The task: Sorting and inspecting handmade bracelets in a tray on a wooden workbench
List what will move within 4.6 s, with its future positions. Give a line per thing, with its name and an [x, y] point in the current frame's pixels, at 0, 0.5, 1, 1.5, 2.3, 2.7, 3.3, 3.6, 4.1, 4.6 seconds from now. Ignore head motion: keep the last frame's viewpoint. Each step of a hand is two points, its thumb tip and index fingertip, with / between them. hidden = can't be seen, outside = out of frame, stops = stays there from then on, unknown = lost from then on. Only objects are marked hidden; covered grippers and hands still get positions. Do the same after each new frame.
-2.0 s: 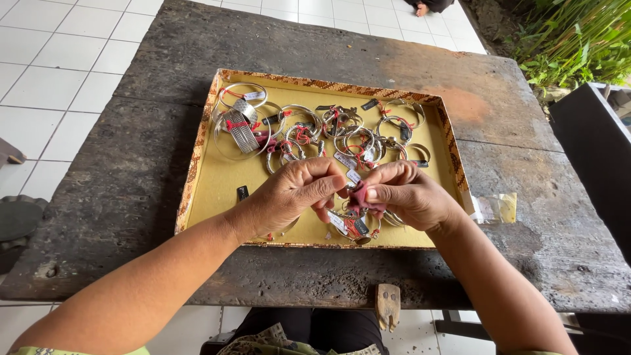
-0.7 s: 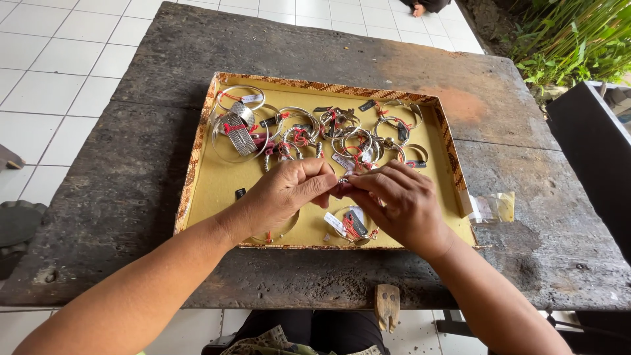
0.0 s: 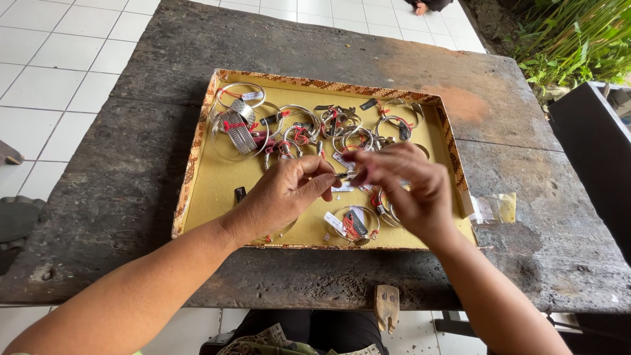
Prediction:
twisted silver bracelet: [340, 177] [334, 189] [334, 188] [335, 187] [333, 177] [344, 185] [338, 174] [344, 193] [343, 174] [348, 181]
small maroon polishing cloth: [358, 170] [345, 184] [337, 185] [345, 185] [346, 184] [363, 173] [343, 190] [353, 197] [353, 197] [360, 212]
left hand: [334, 174]/[337, 188] [341, 184]/[339, 199] [341, 183]/[336, 196] [343, 185]/[344, 198] [337, 185]/[329, 192] [339, 185]/[331, 191] [338, 191]/[330, 195] [342, 195]/[333, 200] [342, 196]/[330, 199] [345, 201]/[340, 208]
right hand: [364, 174]/[353, 155] [349, 177]/[349, 180] [343, 189]/[339, 169] [348, 187]/[353, 182] [352, 185]/[350, 179] [370, 170]/[366, 169] [344, 198]/[345, 186] [357, 201]/[355, 196] [357, 193]/[346, 187] [361, 218]/[356, 217]

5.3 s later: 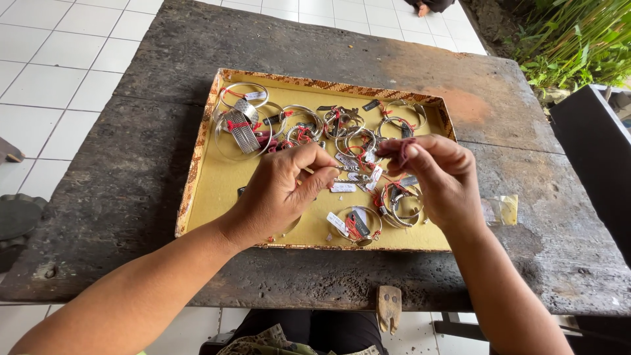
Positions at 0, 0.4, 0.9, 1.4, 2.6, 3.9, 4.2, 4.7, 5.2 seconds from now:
twisted silver bracelet: [339, 169] [348, 189] [350, 181] [348, 187] [349, 194] [347, 199] [357, 194] [346, 181] [346, 188]
small maroon polishing cloth: [398, 151] [361, 178] [363, 166] [359, 166] [357, 180] [353, 178] [361, 175] [359, 162] [350, 173]
left hand: [336, 171]/[332, 176] [344, 178]/[349, 178] [340, 171]/[345, 172] [344, 176]/[346, 177] [345, 182]/[345, 184] [347, 187]/[346, 183] [356, 195]/[356, 196] [350, 188]/[348, 191] [348, 198]/[349, 198]
right hand: [403, 148]/[393, 151] [363, 182]/[363, 167] [374, 159]/[363, 161] [355, 175]/[357, 178] [361, 180]/[365, 178] [356, 180]/[355, 168] [365, 175]/[366, 172] [366, 167]/[361, 165] [357, 172]/[350, 165]

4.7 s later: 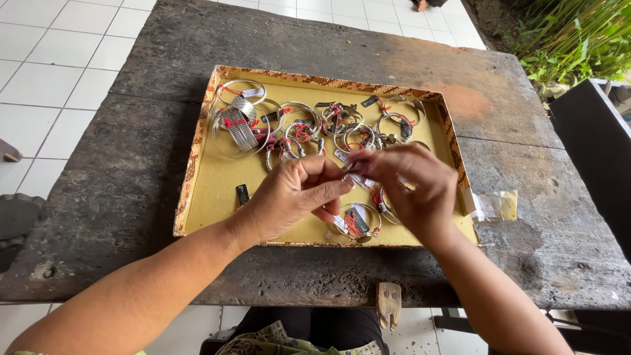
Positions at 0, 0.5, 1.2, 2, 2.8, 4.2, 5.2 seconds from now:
twisted silver bracelet: [346, 179] [346, 187] [347, 182] [345, 189] [343, 204] [355, 187] [331, 150]
small maroon polishing cloth: [359, 161] [350, 172] [359, 164] [367, 182] [366, 189] [369, 183] [373, 167]
left hand: [350, 187]/[348, 190] [348, 196]/[349, 197] [349, 192]/[353, 181] [342, 190]/[344, 187] [343, 193]/[339, 201] [354, 194]/[355, 207] [336, 163]/[336, 164]
right hand: [366, 166]/[361, 164] [357, 171]/[350, 164] [364, 170]/[355, 157] [358, 182]/[349, 173] [353, 205]/[346, 187] [361, 170]/[350, 156] [377, 168]/[363, 154]

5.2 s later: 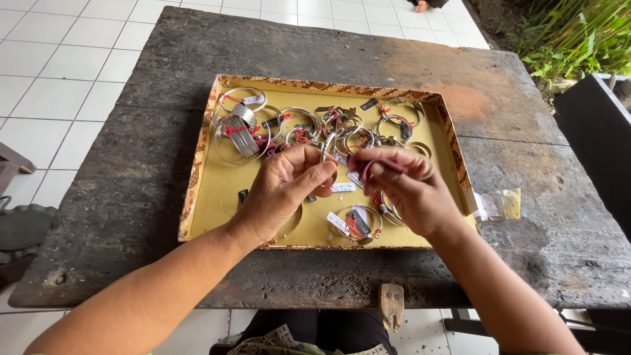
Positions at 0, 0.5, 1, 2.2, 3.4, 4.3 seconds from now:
twisted silver bracelet: [327, 153] [320, 144] [342, 155] [352, 177] hidden hidden
small maroon polishing cloth: [370, 169] [341, 171] [383, 154] [350, 163] [346, 177] [356, 169]
left hand: [332, 166]/[333, 167] [323, 155]/[323, 159] [337, 171]/[343, 175] [349, 191]/[348, 196] [352, 197]/[350, 206] [349, 190]/[355, 197]
right hand: [373, 170]/[360, 156] [369, 184]/[363, 184] [372, 157]/[372, 156] [353, 174]/[347, 158] [347, 195]/[342, 193] [356, 184]/[347, 183]

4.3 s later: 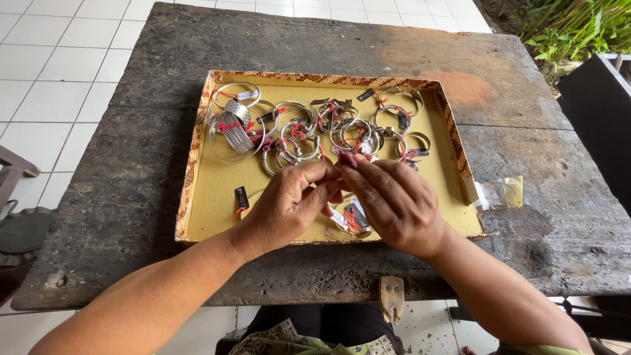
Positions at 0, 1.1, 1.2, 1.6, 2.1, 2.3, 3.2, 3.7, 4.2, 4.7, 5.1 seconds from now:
twisted silver bracelet: hidden [339, 181] [337, 178] [336, 184] [337, 185] [344, 178] [339, 175] [348, 167] [345, 165] [343, 147] [349, 155]
small maroon polishing cloth: [348, 160] [361, 168] [365, 153] [335, 186] [336, 184] [350, 180] [380, 141] [357, 168] [355, 163] [381, 133] [375, 148]
left hand: [342, 182]/[349, 189] [324, 159]/[332, 171] [318, 156]/[328, 171] [327, 161]/[332, 173] [329, 168]/[334, 182] [340, 181]/[345, 195] [324, 158]/[338, 169] [335, 171]/[346, 185] [331, 159]/[342, 161] [338, 174]/[333, 167] [347, 182]/[338, 178]
right hand: [349, 176]/[339, 175] [367, 160]/[358, 165] [380, 143]/[367, 148] [340, 194]/[338, 186] [344, 184]/[343, 172] [352, 179]/[349, 173] [393, 131]/[382, 137] [359, 166]/[356, 153] [358, 167]/[360, 156] [393, 127]/[379, 129] [360, 162]/[346, 160]

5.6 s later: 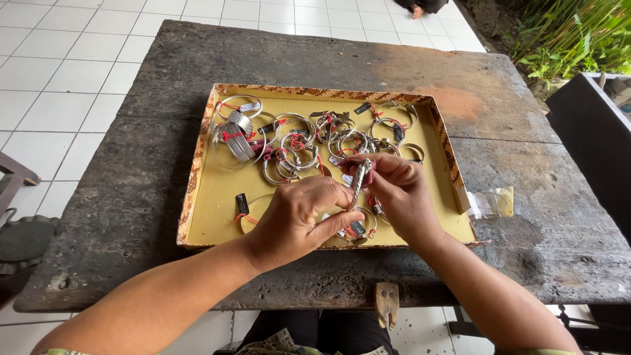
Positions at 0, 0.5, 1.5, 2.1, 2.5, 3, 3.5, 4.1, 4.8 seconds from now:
twisted silver bracelet: [359, 183] [344, 179] [343, 183] [349, 177] [354, 185] [347, 184] [347, 182] [336, 165] [341, 176]
small maroon polishing cloth: [363, 175] [359, 175] [354, 180] [367, 172] [370, 172] [369, 178] [369, 177] [385, 144] [354, 182]
left hand: [357, 211]/[346, 212] [347, 205]/[338, 206] [343, 200]/[338, 208] [331, 172]/[339, 179] [341, 186]/[346, 188] [337, 183]/[346, 176] [334, 180]/[341, 171] [322, 162]/[328, 156] [327, 168]/[333, 163]
right hand: [350, 166]/[343, 162] [353, 168]/[346, 145] [357, 176]/[350, 163] [368, 166]/[366, 175] [362, 177]/[369, 182] [361, 187]/[365, 183] [363, 180]/[367, 180] [393, 136]/[371, 139] [354, 176]/[351, 188]

